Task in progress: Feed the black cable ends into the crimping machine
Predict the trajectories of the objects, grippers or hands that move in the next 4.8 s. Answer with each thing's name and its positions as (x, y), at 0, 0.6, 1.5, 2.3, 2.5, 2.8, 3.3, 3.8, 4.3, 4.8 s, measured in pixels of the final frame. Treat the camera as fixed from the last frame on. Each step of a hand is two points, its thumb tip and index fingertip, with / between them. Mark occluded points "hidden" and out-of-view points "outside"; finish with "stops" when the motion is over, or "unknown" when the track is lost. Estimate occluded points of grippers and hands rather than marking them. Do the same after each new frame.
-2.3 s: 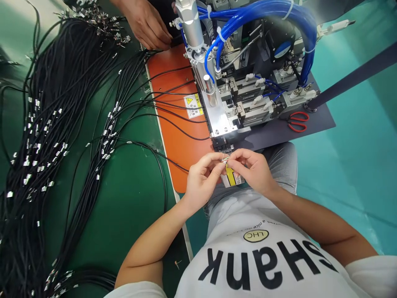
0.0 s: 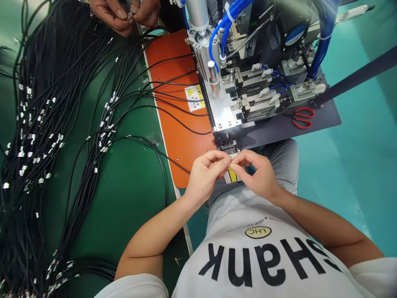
black cable: (164, 155) (166, 155) (168, 155) (173, 156) (171, 154) (171, 155) (171, 156) (169, 155) (170, 153) (169, 142)
left hand: (231, 159)/(229, 162) (232, 160)/(230, 163) (233, 162)/(232, 163) (236, 165)/(234, 167) (234, 162)/(232, 163) (233, 162)/(232, 163) (232, 161)/(230, 163) (232, 161)/(230, 163) (234, 168)/(236, 164) (222, 147)/(228, 143)
right hand: (233, 164)/(235, 167) (236, 160)/(237, 162) (237, 161)/(238, 164) (242, 159)/(241, 163) (240, 163)/(240, 163) (237, 163)/(238, 164) (236, 161)/(237, 162) (238, 161)/(235, 158) (237, 161)/(240, 165) (235, 137)/(239, 141)

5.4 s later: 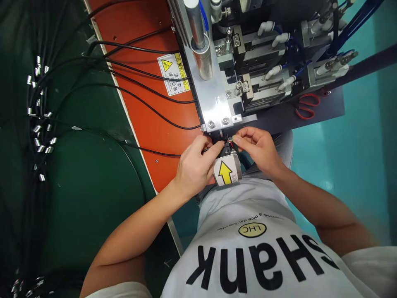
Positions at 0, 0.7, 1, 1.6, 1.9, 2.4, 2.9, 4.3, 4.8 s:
left hand: (213, 153)/(225, 144) (214, 153)/(225, 144) (214, 153)/(225, 144) (217, 153)/(225, 144) (217, 153)/(224, 144) (215, 156)/(225, 148) (214, 153)/(223, 145) (211, 157)/(221, 147) (204, 171)/(208, 148)

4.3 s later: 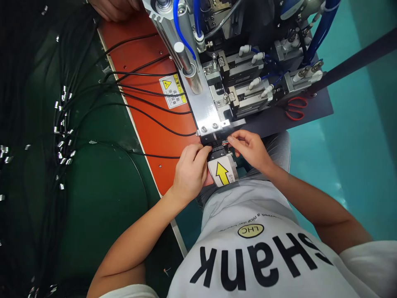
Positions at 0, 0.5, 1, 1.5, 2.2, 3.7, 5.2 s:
black cable: (149, 155) (150, 150) (144, 147) (145, 107) stops
black cable: (143, 174) (143, 174) (143, 174) (128, 156) (139, 134) (131, 122) (143, 120)
left hand: (206, 158)/(214, 148) (202, 171)/(203, 150) (201, 164)/(200, 143) (108, 140)/(115, 136) (168, 234)/(171, 236) (227, 168)/(229, 162) (218, 168)/(224, 160)
right hand: (229, 139)/(229, 143) (224, 139)/(228, 145) (245, 146)/(240, 150) (262, 156)/(256, 155) (259, 162)/(254, 161) (231, 164)/(233, 168) (232, 155)/(234, 159)

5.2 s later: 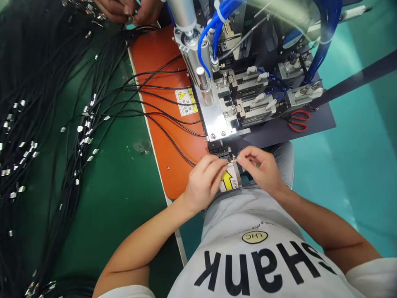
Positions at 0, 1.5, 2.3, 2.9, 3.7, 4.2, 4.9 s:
left hand: (224, 172)/(230, 165) (216, 158)/(225, 151) stops
right hand: (237, 161)/(239, 164) (231, 146)/(234, 149) (232, 146)/(233, 148) (231, 146)/(232, 148) (233, 144)/(233, 147) (231, 146)/(234, 149) (236, 151)/(235, 154)

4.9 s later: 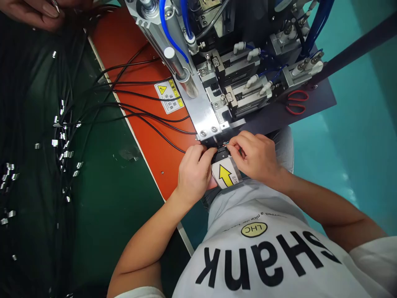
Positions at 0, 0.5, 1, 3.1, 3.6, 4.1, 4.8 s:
left hand: (210, 157)/(217, 149) (211, 158)/(218, 150) (210, 161)/(216, 152) (43, 236)/(29, 232) outside outside outside
right hand: (231, 146)/(231, 150) (227, 147)/(233, 149) (240, 144)/(233, 139) unknown

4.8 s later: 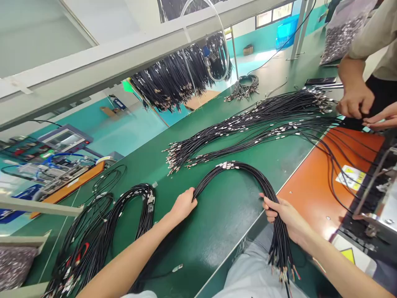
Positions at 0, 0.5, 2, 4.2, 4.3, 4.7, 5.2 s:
bundle of black cables: (231, 166) (244, 140) (241, 150) stops
black cable: hidden hidden (306, 205) (288, 194) (290, 193) (325, 194) (335, 198)
left hand: (196, 197)/(196, 192) (217, 151)/(215, 145) (303, 193)/(302, 197) (331, 236)/(342, 246) (339, 245)/(340, 247) (393, 251)/(392, 253) outside
right hand: (266, 199)/(263, 197) (266, 174)/(267, 172) (296, 255)/(290, 239) unknown

